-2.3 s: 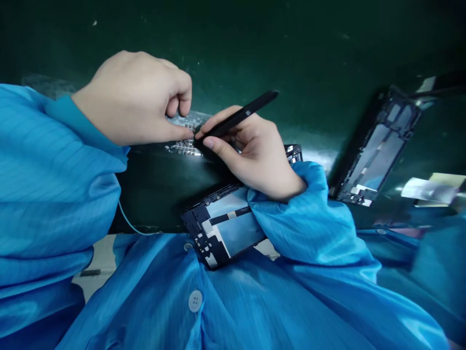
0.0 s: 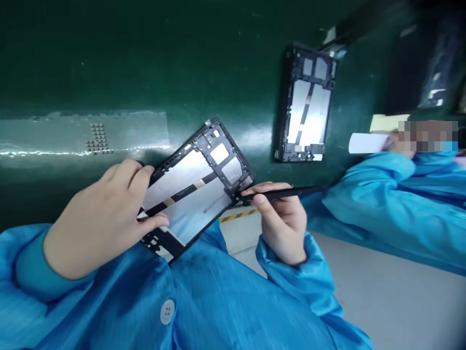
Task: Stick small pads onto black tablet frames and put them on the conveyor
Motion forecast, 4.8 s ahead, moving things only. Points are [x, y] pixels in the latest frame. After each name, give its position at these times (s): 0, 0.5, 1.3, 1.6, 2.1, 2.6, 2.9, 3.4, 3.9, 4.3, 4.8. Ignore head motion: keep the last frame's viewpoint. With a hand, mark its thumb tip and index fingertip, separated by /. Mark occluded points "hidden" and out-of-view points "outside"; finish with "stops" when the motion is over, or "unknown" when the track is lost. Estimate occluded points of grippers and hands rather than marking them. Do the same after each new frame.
black tweezers: [280, 193] [281, 195] hidden hidden [383, 78] [320, 225] [312, 133] [91, 85] [73, 67] [166, 199] [155, 157]
black tablet frame: [194, 189] [194, 186] [192, 138] hidden hidden hidden hidden hidden hidden hidden hidden
black tablet frame: [307, 105] [307, 105] [307, 105] [307, 105] [307, 105] [246, 174] [184, 199] [168, 197] stops
left hand: [171, 219]/[154, 177] [170, 219]/[145, 194] [119, 210]/[80, 161] [120, 194]/[104, 164] [260, 119]/[253, 93] [237, 153]/[231, 128] [139, 173]/[152, 145] [87, 130]/[76, 127] [91, 126]/[77, 126] [90, 122]/[70, 122] [77, 106]/[70, 120]
right hand: [255, 195]/[257, 190] [250, 194]/[252, 191] [215, 154]/[219, 143] unknown

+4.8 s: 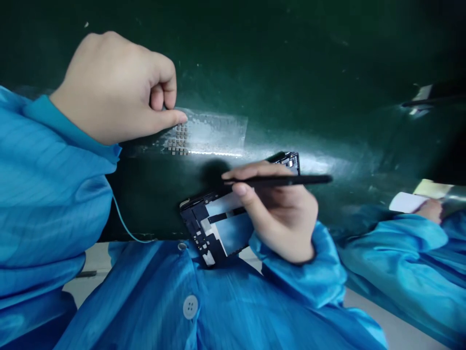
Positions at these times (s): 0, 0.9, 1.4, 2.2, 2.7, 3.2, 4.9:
black tweezers: [277, 181] [293, 167] [266, 213] [230, 106] [318, 187] [340, 158] [361, 177]
left hand: [196, 101]/[159, 106] [194, 111]/[160, 110] [185, 112]/[160, 107] [196, 109]/[162, 110] unknown
right hand: [228, 186]/[228, 180] [250, 165]/[251, 163] [235, 206]/[241, 203] [189, 124]/[196, 119] [287, 180]/[291, 178] [266, 161]/[268, 152] [287, 166]/[291, 159]

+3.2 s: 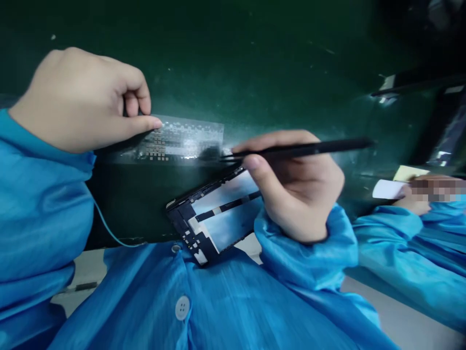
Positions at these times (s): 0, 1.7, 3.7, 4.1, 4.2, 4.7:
black tweezers: [297, 151] [320, 166] [326, 228] [253, 197] [229, 189] [231, 191]
right hand: [236, 159]/[238, 149] [258, 161]/[260, 154] [292, 221]/[298, 219] [226, 215]/[221, 207] [203, 205]/[197, 200] [202, 207]/[198, 201]

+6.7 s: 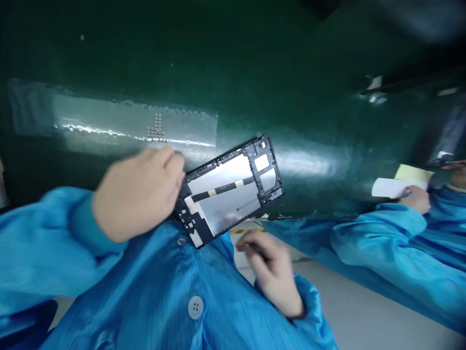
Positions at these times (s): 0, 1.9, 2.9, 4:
black tweezers: [256, 250] [416, 176] [195, 98] [239, 146]
right hand: [240, 239]/[235, 241] [420, 170]/[350, 182] [172, 121]/[171, 115] [201, 163]/[196, 147]

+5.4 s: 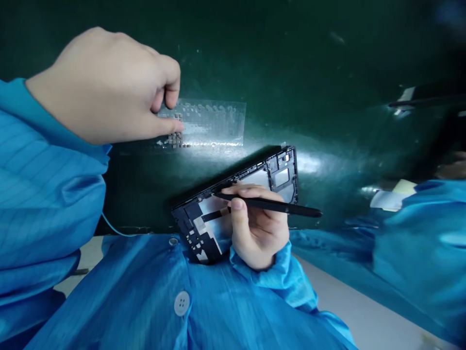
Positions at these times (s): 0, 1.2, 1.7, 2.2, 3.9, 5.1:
black tweezers: [268, 204] [233, 109] [323, 178] [299, 135] [257, 119] [336, 228]
black tablet frame: [234, 204] [234, 204] [234, 204] [234, 204] [234, 204] [265, 208]
left hand: [193, 121]/[157, 105] [189, 130]/[163, 106] unknown
right hand: [230, 200]/[235, 192] [195, 142]/[206, 128] [278, 173]/[285, 167] [237, 157]/[236, 149] [210, 151]/[217, 139] [315, 223]/[313, 218]

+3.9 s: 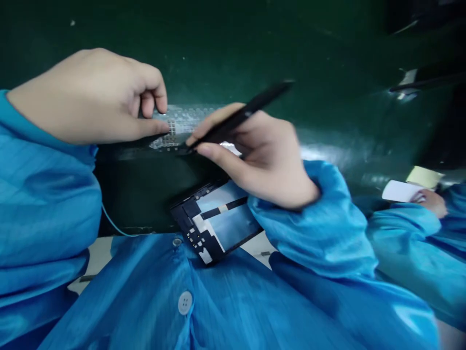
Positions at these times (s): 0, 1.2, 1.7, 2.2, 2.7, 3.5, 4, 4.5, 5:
black tweezers: [237, 118] [338, 221] [339, 223] [264, 200] [238, 184] [269, 176] [249, 203] [245, 203] [294, 265]
black tablet frame: [224, 209] [251, 201] [245, 196] [240, 204] [230, 205] [231, 206] [233, 203] [233, 203] [235, 206]
left hand: [169, 126]/[148, 112] [209, 213]/[197, 176] [208, 223]/[188, 184] [204, 230]/[189, 191] [197, 225]/[188, 197] [196, 225]/[189, 195] [195, 221]/[189, 197] [195, 223]/[188, 198] [199, 214]/[194, 190]
right hand: [197, 151]/[203, 140] [316, 217]/[314, 212] [305, 215]/[313, 211] [228, 212]/[224, 205] [207, 201]/[198, 194] [222, 192]/[221, 187] [214, 201]/[217, 194] [211, 203]/[212, 196] [257, 256]/[263, 225]

